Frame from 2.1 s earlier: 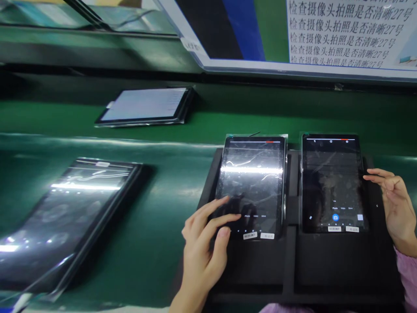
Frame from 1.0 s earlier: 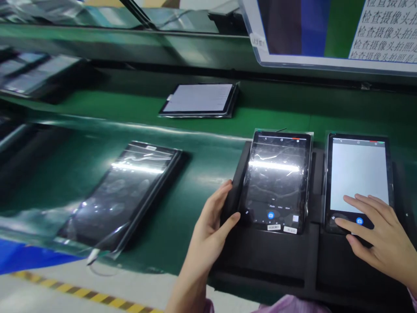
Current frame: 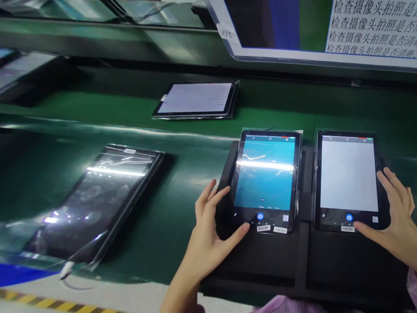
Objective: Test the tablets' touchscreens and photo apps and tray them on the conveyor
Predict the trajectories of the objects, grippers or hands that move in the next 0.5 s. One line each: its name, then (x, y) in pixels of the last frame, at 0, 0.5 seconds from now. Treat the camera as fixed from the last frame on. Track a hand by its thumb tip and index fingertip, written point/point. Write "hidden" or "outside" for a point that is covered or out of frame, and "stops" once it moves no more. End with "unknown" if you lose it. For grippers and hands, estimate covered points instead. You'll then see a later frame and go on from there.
left hand: (244, 218)/(228, 188) (252, 222)/(229, 186)

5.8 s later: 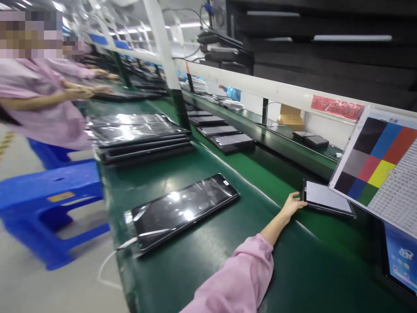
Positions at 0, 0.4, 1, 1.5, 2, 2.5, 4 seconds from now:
black tablet in protective film: (328, 198) (341, 229) outside outside outside outside outside
left hand: (309, 197)/(307, 195) (325, 259)/(331, 260) outside/(305, 297) outside/(314, 268) (315, 294)/(319, 273) (319, 297)/(323, 278) (317, 299)/(322, 268)

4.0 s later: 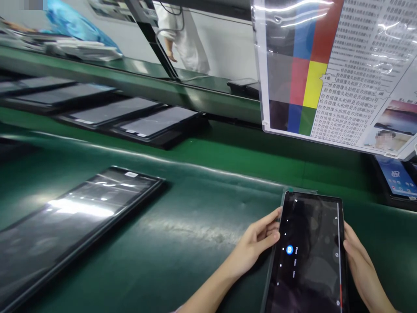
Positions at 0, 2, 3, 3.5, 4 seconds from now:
black tablet in protective film: (309, 256) (306, 255) (312, 261) (313, 263) (307, 267)
left hand: (280, 234)/(284, 208) (292, 201)/(283, 192) (284, 253)/(288, 202) (288, 242)/(282, 204) outside/(272, 254)

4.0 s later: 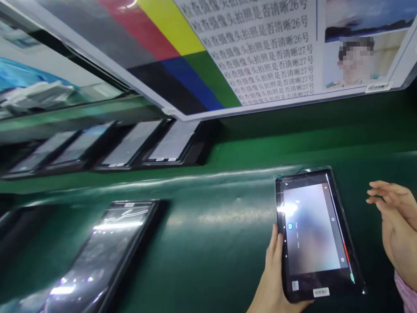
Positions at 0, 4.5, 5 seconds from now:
right hand: (378, 198)/(381, 192) (342, 180)/(333, 174) (361, 175)/(351, 169)

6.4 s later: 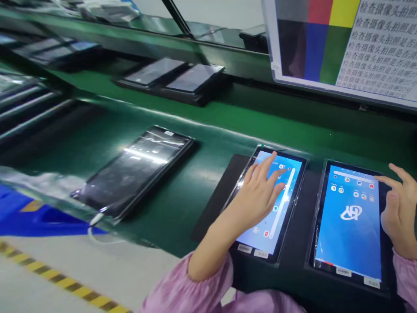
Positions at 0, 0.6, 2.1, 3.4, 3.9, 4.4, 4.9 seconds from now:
left hand: (282, 184)/(287, 170) (260, 191)/(271, 175) (204, 175)/(247, 162) (252, 187)/(252, 165) (241, 206)/(246, 180) (235, 205)/(240, 175) (245, 183)/(246, 164)
right hand: (391, 192)/(373, 181) (356, 194)/(342, 182) (389, 209)/(392, 218) (373, 177)/(382, 173) (375, 179)/(388, 174) stops

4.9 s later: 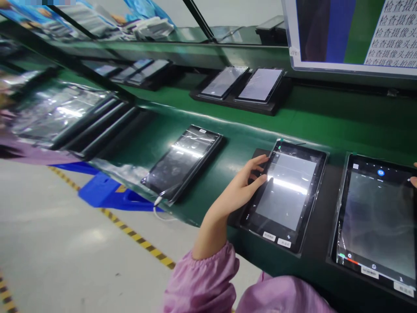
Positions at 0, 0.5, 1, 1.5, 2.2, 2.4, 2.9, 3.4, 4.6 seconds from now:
black tablet in protective film with two labels: (287, 194) (283, 195) (275, 195) (274, 203) (362, 180) (409, 178) hidden hidden hidden
left hand: (267, 175)/(267, 157) (268, 146)/(273, 138) (268, 133)/(272, 144) (252, 123)/(263, 135) (312, 234)/(268, 176) (315, 245)/(269, 176) (321, 250)/(273, 186) (328, 254)/(276, 191) (324, 245)/(272, 184)
right hand: (406, 176)/outside (405, 176)/(414, 167) (325, 177)/(329, 165) (319, 194)/(310, 184) unknown

